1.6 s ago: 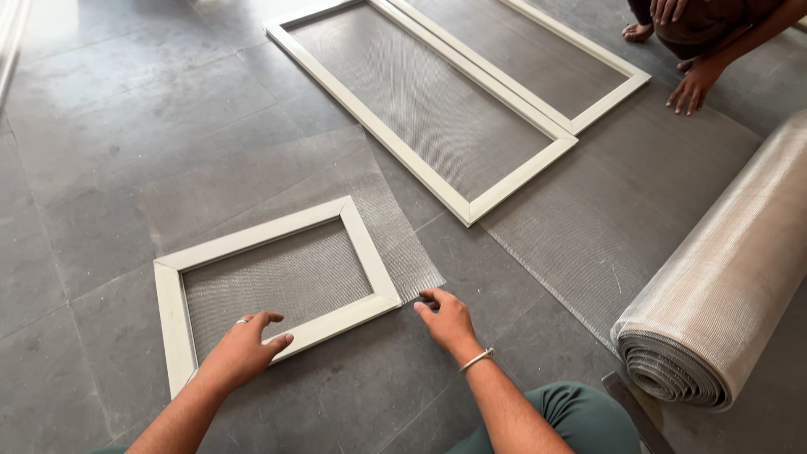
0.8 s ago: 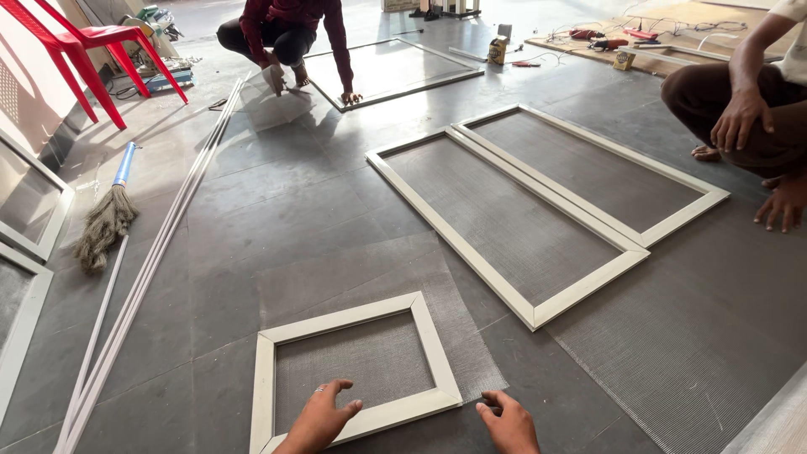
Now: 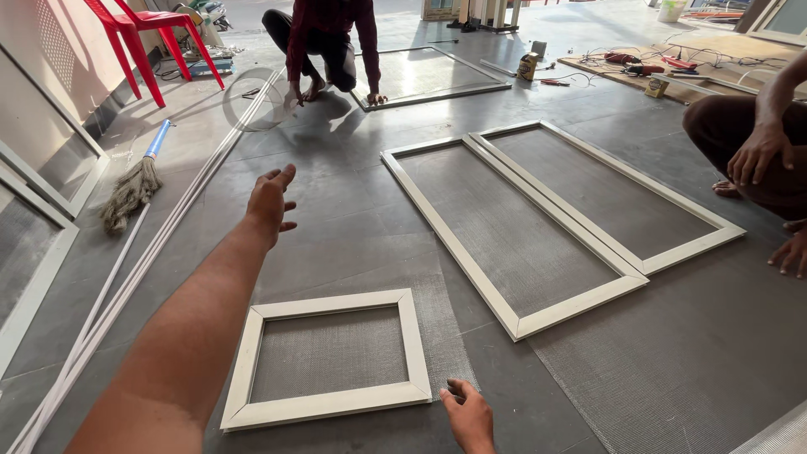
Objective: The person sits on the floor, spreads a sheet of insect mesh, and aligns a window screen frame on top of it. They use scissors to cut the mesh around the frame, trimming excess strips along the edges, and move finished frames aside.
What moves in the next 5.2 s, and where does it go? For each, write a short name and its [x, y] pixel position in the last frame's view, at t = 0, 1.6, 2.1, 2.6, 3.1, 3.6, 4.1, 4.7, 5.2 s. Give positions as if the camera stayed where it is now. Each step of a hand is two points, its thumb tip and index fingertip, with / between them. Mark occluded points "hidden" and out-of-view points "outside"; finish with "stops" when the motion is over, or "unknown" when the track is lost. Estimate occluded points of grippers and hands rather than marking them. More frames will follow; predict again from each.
large metal scissors: [252, 92] [252, 92] [310, 203] [315, 178] [326, 254] [359, 395] [454, 326] [453, 353] [442, 369]
left hand: [292, 165]/[279, 171] [315, 239]/[295, 234] [298, 223]/[291, 223] [307, 199]/[303, 193] [334, 306]/[339, 282] outside/[371, 446] [407, 442]/[425, 425] [413, 365]/[401, 336] [419, 370]/[407, 342]

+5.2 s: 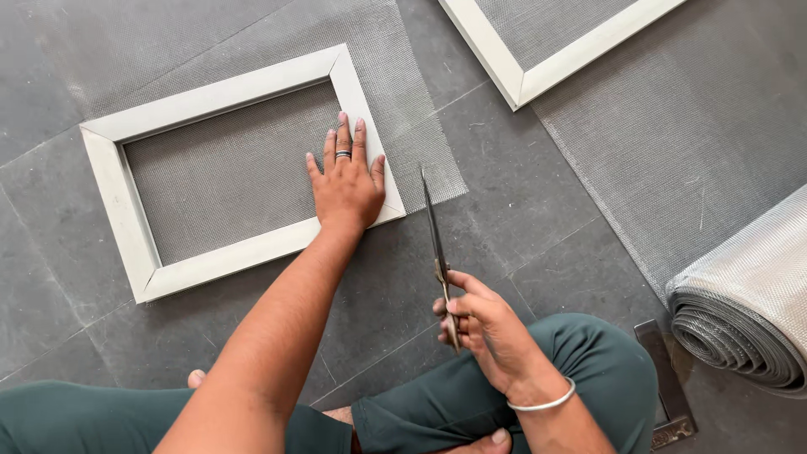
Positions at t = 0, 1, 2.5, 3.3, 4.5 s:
large metal scissors: [441, 269] [449, 288] [442, 293] [441, 288] [443, 286]
right hand: [452, 299]/[439, 277] [484, 308]/[453, 297] [440, 327]/[441, 305] [439, 325]/[444, 299] [440, 321]/[449, 293]

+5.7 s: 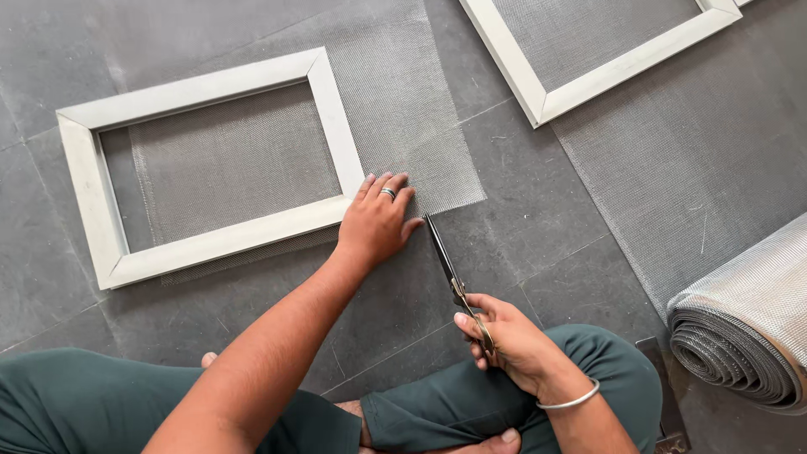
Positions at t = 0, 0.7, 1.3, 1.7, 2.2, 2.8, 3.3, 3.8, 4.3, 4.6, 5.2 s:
large metal scissors: [458, 288] [448, 270] [448, 267] [446, 267] [439, 244] [441, 243] [440, 243] [435, 219] [437, 222] [436, 217] [432, 206]
small white screen frame: [211, 165] [211, 165] [211, 165] [211, 165] [211, 165] [211, 165] [166, 155] stops
left hand: [419, 222]/[409, 190] [420, 219]/[409, 208] [422, 218]/[410, 209] [421, 219]/[411, 209] [418, 215]/[412, 205] [420, 211]/[408, 189] [387, 142]/[369, 118] [392, 125]/[370, 90] stops
right hand: [457, 318]/[457, 303] [442, 297]/[446, 282] [438, 291]/[442, 280] [430, 291]/[438, 289] [425, 269]/[432, 275] [424, 270]/[435, 281] [425, 271]/[435, 281] [420, 249]/[428, 260] [419, 253]/[428, 262] [419, 244]/[429, 255] [414, 230]/[426, 242]

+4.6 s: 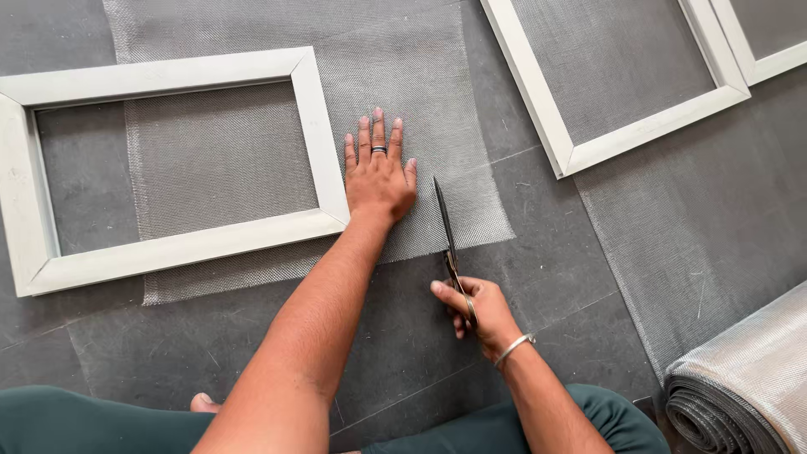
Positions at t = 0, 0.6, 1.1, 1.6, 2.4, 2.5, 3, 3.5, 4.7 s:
large metal scissors: [451, 259] [449, 247] [443, 221] [454, 213] [449, 210] [449, 211] [467, 254] [455, 249] [508, 261]
right hand: [433, 286]/[439, 296] [429, 271]/[437, 282] [424, 247]/[439, 265] [450, 219]/[444, 254] [430, 235]/[447, 252] [431, 237]/[447, 254] [468, 269]/[455, 292] [440, 276]/[456, 298] [518, 291]/[496, 304]

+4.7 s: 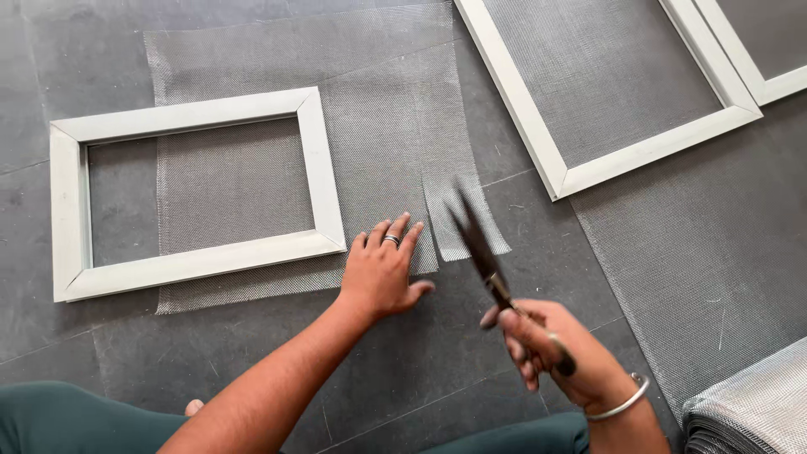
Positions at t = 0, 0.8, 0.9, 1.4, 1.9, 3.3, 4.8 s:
large metal scissors: [496, 282] [454, 227] [455, 232] [434, 216] [436, 215] [466, 205] [448, 291]
cut sheet of insect mesh: [315, 156] [315, 154] [316, 154] [314, 154] [312, 153] [319, 184] [311, 182]
left hand: [425, 284]/[414, 224] [390, 230]/[383, 228] [390, 228]/[383, 226] [401, 236]/[395, 234] [387, 191]/[383, 194] [400, 191]/[387, 150] [370, 267]/[367, 254]
right hand: [503, 313]/[486, 326] [453, 226]/[448, 251] [457, 234]/[448, 256] [429, 228]/[426, 237] [422, 234]/[429, 230] [453, 255]/[446, 233] [444, 310]/[432, 311]

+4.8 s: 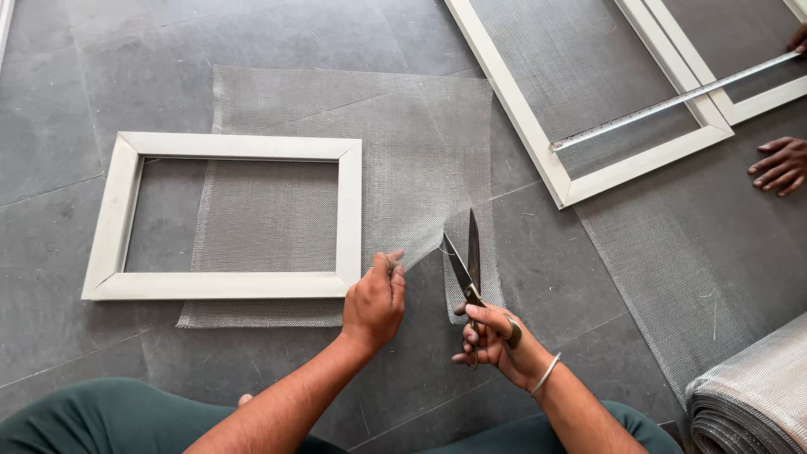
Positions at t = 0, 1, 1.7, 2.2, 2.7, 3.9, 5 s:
large metal scissors: [472, 291] [454, 266] [459, 262] [460, 265] [462, 270] [459, 245] [458, 232]
left hand: [401, 270]/[397, 259] [418, 293]/[416, 279] [427, 173]/[415, 151] [425, 151]/[418, 121] stops
right hand: [470, 308]/[456, 311] [442, 278]/[441, 288] [445, 283]/[443, 286] [442, 289]/[445, 295] [441, 291]/[442, 289] [438, 265]/[439, 270] [438, 247]/[438, 255]

